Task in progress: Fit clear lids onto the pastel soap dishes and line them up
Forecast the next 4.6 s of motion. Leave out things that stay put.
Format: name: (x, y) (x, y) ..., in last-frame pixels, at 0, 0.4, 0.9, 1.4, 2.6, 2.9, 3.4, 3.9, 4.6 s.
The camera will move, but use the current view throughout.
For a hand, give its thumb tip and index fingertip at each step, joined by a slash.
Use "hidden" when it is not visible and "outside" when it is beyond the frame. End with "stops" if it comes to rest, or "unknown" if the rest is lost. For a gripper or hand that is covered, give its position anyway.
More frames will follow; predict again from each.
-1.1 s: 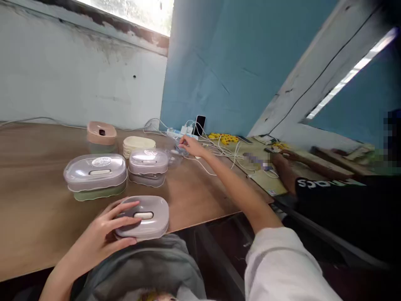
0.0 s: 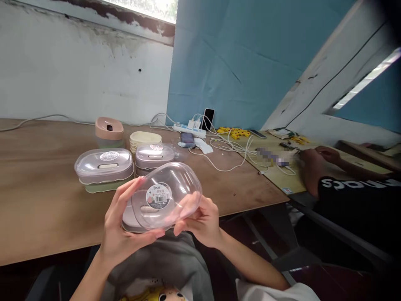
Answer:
mauve soap dish: (137, 217) (137, 217) (148, 213) (148, 212) (149, 212) (148, 213) (148, 209) (154, 203) (159, 203)
clear lid with sticker: (164, 196) (155, 188) (148, 207) (148, 207) (148, 206) (147, 207) (147, 197) (154, 192) (159, 194)
clear lid with sticker: (169, 196) (192, 190) (201, 181) (197, 184) (189, 184) stops
left hand: (160, 223)/(138, 180) (148, 217)/(135, 175) (137, 225)/(138, 189) (137, 221)/(140, 187) (138, 226)/(139, 188) (139, 233)/(140, 187) (138, 224)/(129, 184) (146, 222)/(150, 224) (146, 219)/(147, 226)
right hand: (177, 230)/(183, 221) (193, 213)/(205, 210) (212, 164)/(214, 174) (201, 174)/(204, 175) (157, 234)/(159, 194) (155, 235)/(158, 194) (157, 230)/(164, 187) (166, 210)/(169, 189) (175, 211)/(177, 199)

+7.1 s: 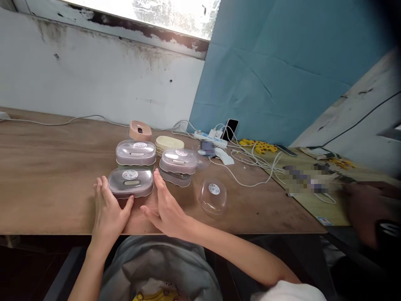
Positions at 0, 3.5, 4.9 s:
peach soap dish: (140, 130) (135, 206) (174, 219)
left hand: (132, 192)/(102, 175) (111, 209)/(132, 187) (167, 237)/(168, 199)
right hand: (143, 207)/(155, 170) (172, 249)/(172, 189) (197, 209)/(204, 185)

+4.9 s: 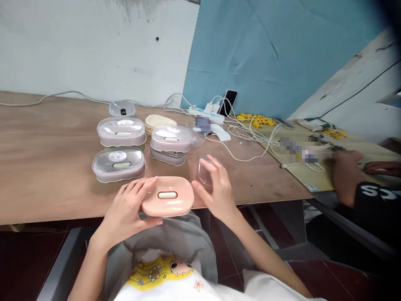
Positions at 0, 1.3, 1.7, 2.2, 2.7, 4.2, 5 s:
clear lid with sticker: (206, 173) (166, 198) (166, 196) (166, 197) (166, 197) (108, 150) (108, 150)
peach soap dish: (167, 197) (166, 202) (166, 201) (166, 201) (166, 201) (109, 158) (109, 158)
cream soap dish tray: (167, 196) hidden hidden hidden hidden (111, 155) (111, 155)
stacked lilac and grey lidded soap dishes: (170, 144) (170, 144) (170, 144) (170, 144) (170, 144) (166, 140) (161, 144)
left hand: (161, 215)/(159, 179) (159, 220)/(149, 172) (160, 219)/(151, 172) (159, 219)/(150, 172) (160, 218)/(152, 173) (89, 186)/(93, 194) (111, 185)/(118, 187)
right hand: (190, 186)/(197, 162) (176, 230)/(169, 193) (176, 226)/(167, 192) (175, 225)/(166, 192) (176, 226)/(165, 192) (139, 163)/(145, 133) (216, 132)/(218, 128)

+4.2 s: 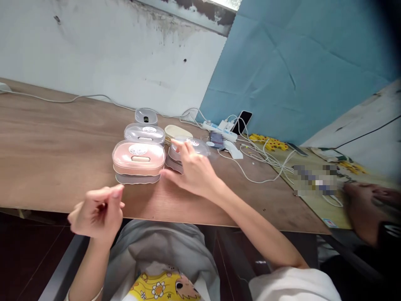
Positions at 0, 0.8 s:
left hand: (120, 185)/(121, 193) (136, 187)/(142, 190)
right hand: (163, 169)/(172, 142) (233, 149)/(235, 145)

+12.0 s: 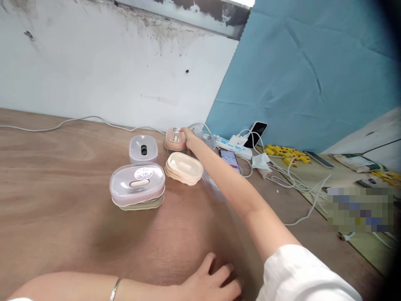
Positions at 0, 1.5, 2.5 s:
lilac soap dish: (143, 150) (197, 190) (188, 234)

